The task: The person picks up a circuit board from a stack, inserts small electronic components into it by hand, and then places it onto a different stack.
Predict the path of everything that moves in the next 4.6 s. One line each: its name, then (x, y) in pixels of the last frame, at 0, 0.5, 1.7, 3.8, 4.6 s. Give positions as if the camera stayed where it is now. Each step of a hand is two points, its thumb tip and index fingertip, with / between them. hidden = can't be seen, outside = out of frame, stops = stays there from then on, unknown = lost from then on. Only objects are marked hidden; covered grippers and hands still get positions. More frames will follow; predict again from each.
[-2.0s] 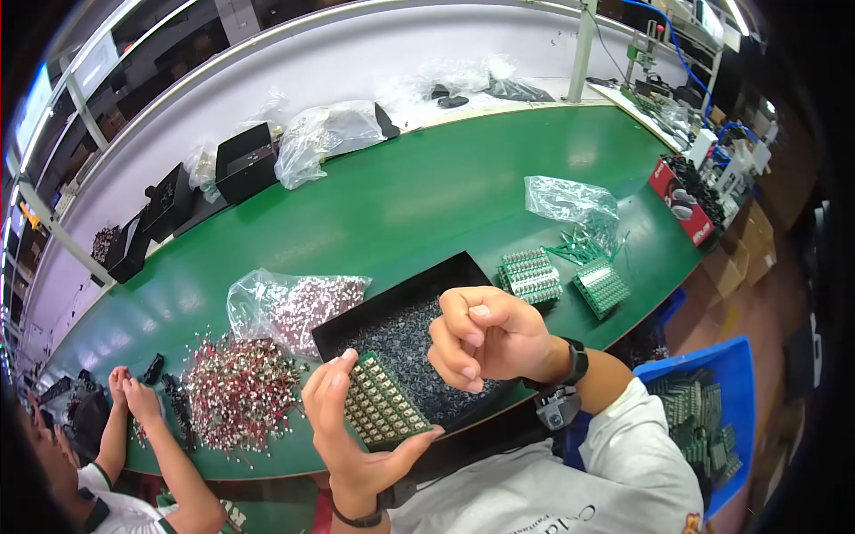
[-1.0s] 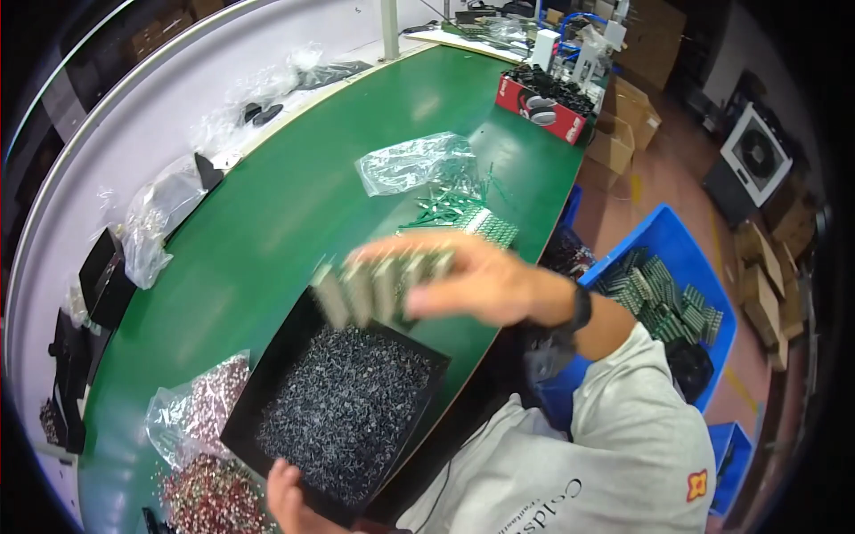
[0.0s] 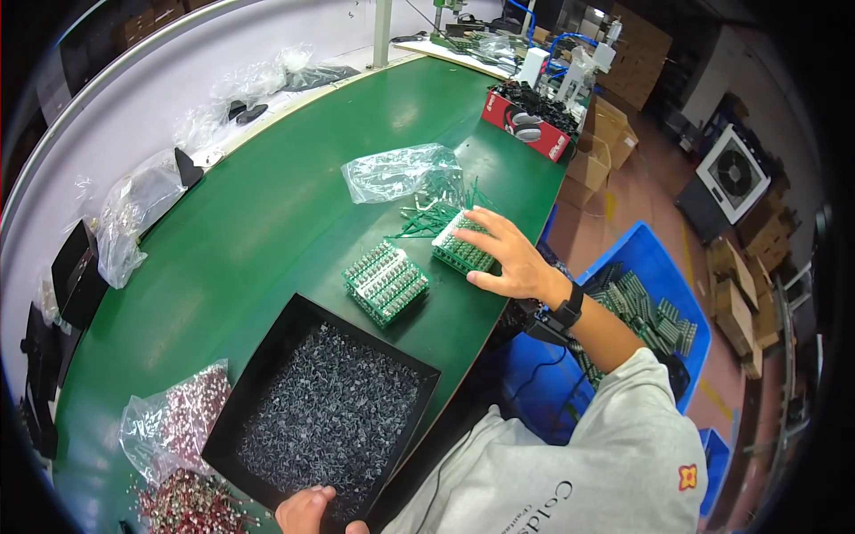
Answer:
green circuit board panel with rows of connectors: (387, 280) (387, 280) (387, 280) (289, 502) (362, 416)
left hand: (358, 519)/(321, 489) (357, 514)/(322, 488) (352, 512)/(317, 486) outside/(222, 469) (371, 492)/(259, 447)
right hand: (475, 276)/(458, 230) (474, 261)/(473, 216) (468, 267)/(469, 226) (271, 464)/(244, 461) (285, 427)/(268, 443)

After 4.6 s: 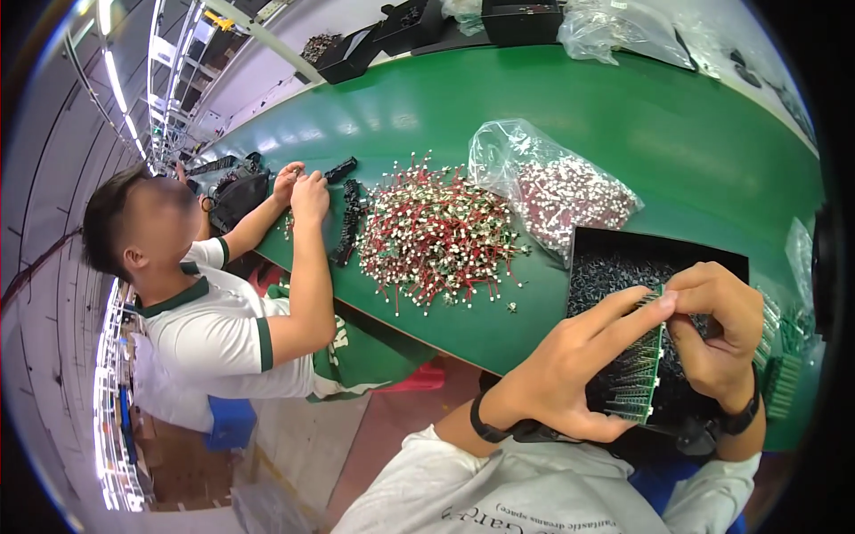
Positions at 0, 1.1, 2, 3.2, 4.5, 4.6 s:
green circuit board panel with rows of connectors: (639, 358) (638, 353) (558, 356) (547, 351) (541, 347) (540, 348)
left hand: (621, 414)/(663, 299) (625, 411)/(651, 288) (644, 392)/(647, 311) (617, 420)/(598, 272) (616, 410)/(553, 256) (615, 409)/(553, 256)
right hand: (675, 312)/(674, 307) (658, 309)/(660, 292) (627, 313)/(639, 296) (643, 311)/(653, 299) (641, 324)/(649, 309) (641, 324)/(650, 310)

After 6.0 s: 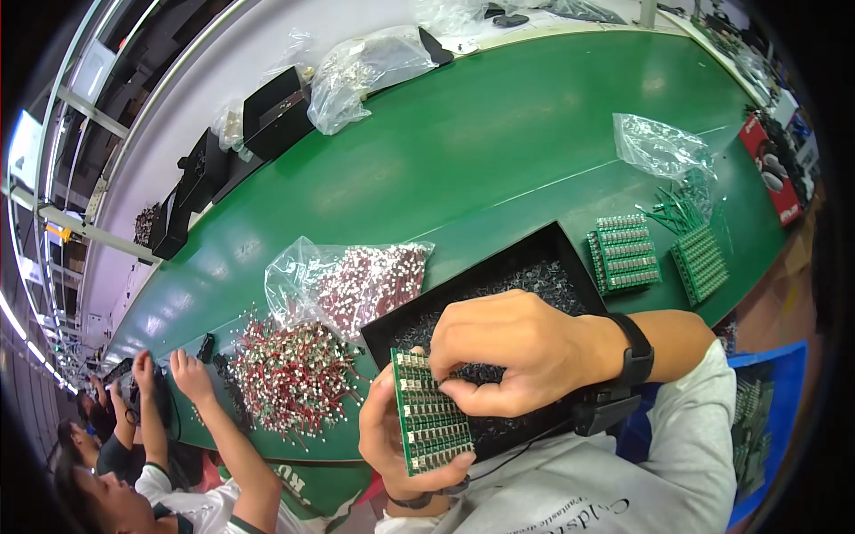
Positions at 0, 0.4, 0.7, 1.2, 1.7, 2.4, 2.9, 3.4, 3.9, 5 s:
green circuit board panel with rows of connectors: (430, 414) (442, 419) (430, 415) (432, 417) (428, 417) (418, 418) (413, 416) (437, 409) (437, 410) (418, 409)
left hand: (478, 454)/(378, 376) (502, 454)/(404, 387) (496, 459)/(382, 389) (497, 461)/(383, 389) (492, 461)/(370, 389) (482, 460)/(354, 388) (478, 462)/(348, 385) (501, 449)/(395, 381) (503, 452)/(404, 386) (485, 459)/(363, 382)
right hand: (454, 382)/(449, 371) (455, 388)/(451, 382) (451, 385)/(449, 378) (452, 386)/(454, 375) (455, 387)/(454, 375) (459, 384)/(459, 370) (463, 378)/(462, 367) (447, 408)/(430, 401) (454, 407)/(452, 408) (453, 399)/(446, 393)

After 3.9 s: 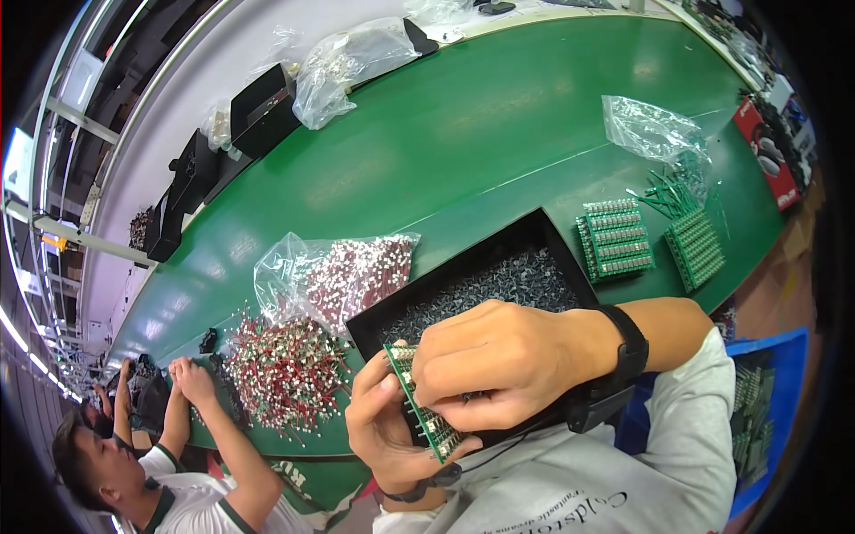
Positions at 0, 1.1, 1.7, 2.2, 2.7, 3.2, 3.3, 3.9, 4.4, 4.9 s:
green circuit board panel with rows of connectors: (422, 405) (403, 403) (400, 404) (395, 403) (391, 403) (391, 401) (391, 399) (386, 398) (393, 361) (387, 365)
left hand: (492, 445)/(386, 381) (473, 454)/(348, 377) (464, 459)/(337, 375) (452, 461)/(325, 374) (443, 467)/(318, 375) (457, 461)/(323, 374) (455, 461)/(323, 374) (447, 458)/(317, 375) (570, 391)/(462, 257) (553, 404)/(406, 292)
right hand: (437, 402)/(434, 403) (437, 393)/(428, 387) (443, 387)/(438, 379) (443, 394)/(436, 379) (447, 392)/(439, 381) (446, 411)/(435, 403) (447, 411)/(436, 402) (450, 401)/(440, 390) (425, 420)/(421, 404) (431, 413)/(430, 399)

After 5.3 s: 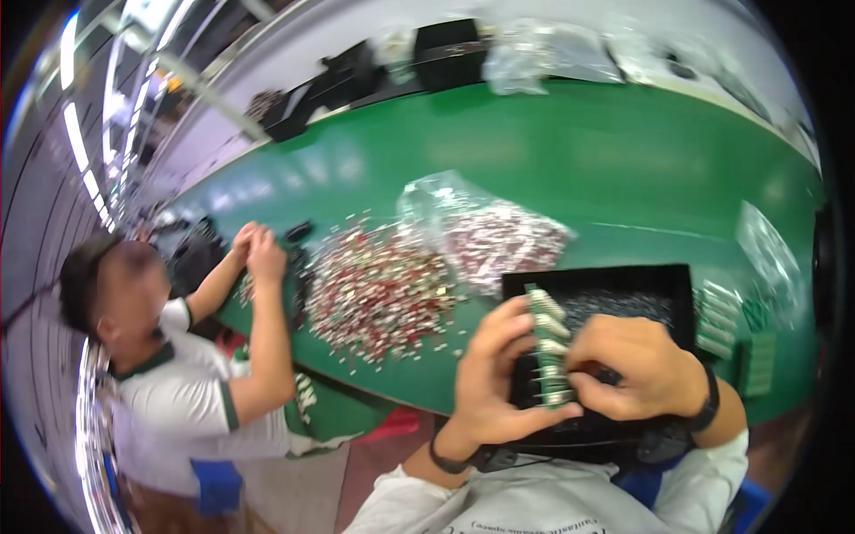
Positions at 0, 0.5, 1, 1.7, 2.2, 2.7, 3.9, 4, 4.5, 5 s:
green circuit board panel with rows of connectors: (550, 348) (571, 351) (575, 351) (583, 356) (579, 350) (570, 350) (546, 356) (546, 357) (535, 354) (528, 357)
left hand: (574, 414)/(525, 314) (583, 416)/(551, 316) (586, 415)/(555, 316) (587, 416)/(565, 322) (588, 410)/(564, 317) (585, 414)/(560, 313) (564, 429)/(526, 316) (563, 433)/(513, 312) (568, 434)/(477, 306) (567, 437)/(469, 311)
right hand: (575, 381)/(576, 371) (587, 384)/(585, 372) (589, 382)/(588, 370) (589, 386)/(595, 371) (601, 376)/(597, 361) (599, 375)/(594, 370) (593, 371)/(584, 365) (592, 366)/(581, 357) (571, 374)/(577, 364) (575, 362)/(585, 352)

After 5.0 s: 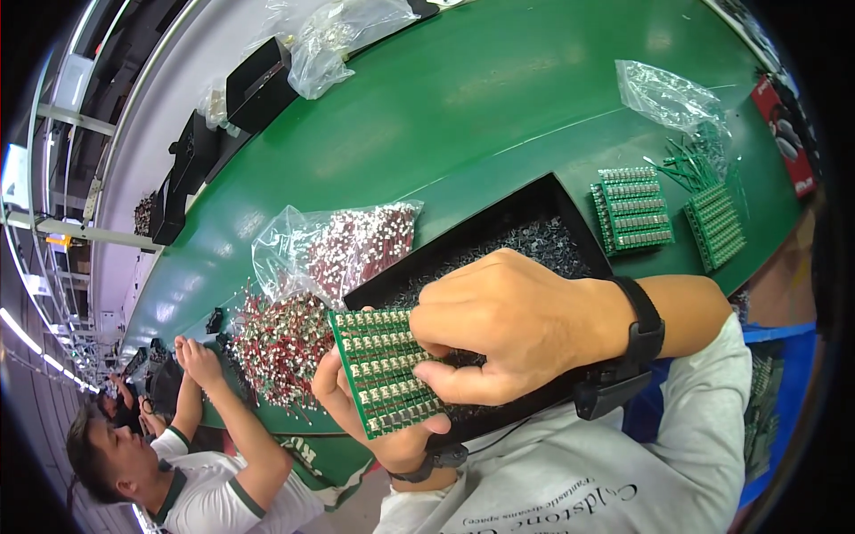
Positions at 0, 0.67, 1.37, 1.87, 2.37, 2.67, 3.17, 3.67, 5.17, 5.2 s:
green circuit board panel with rows of connectors: (386, 371) (405, 358) (407, 375) (403, 354) (393, 359) (398, 348) (393, 367) (386, 362) (398, 332) (405, 326)
left hand: (456, 442)/(323, 346) (464, 402)/(345, 323) (466, 413)/(347, 331) (460, 393)/(355, 315) (461, 427)/(349, 326) (462, 388)/(353, 330) (464, 407)/(336, 349) (444, 383)/(331, 342) (465, 375)/(357, 337) (468, 367)/(377, 329)
right hand: (441, 354)/(442, 343) (642, 294)/(583, 303) (555, 435)/(508, 415) (546, 413)/(512, 400) (421, 424)/(392, 421) (433, 410)/(421, 399) (438, 384)/(431, 372) (437, 404)/(433, 393) (430, 384)/(398, 316) (435, 371)/(403, 304)

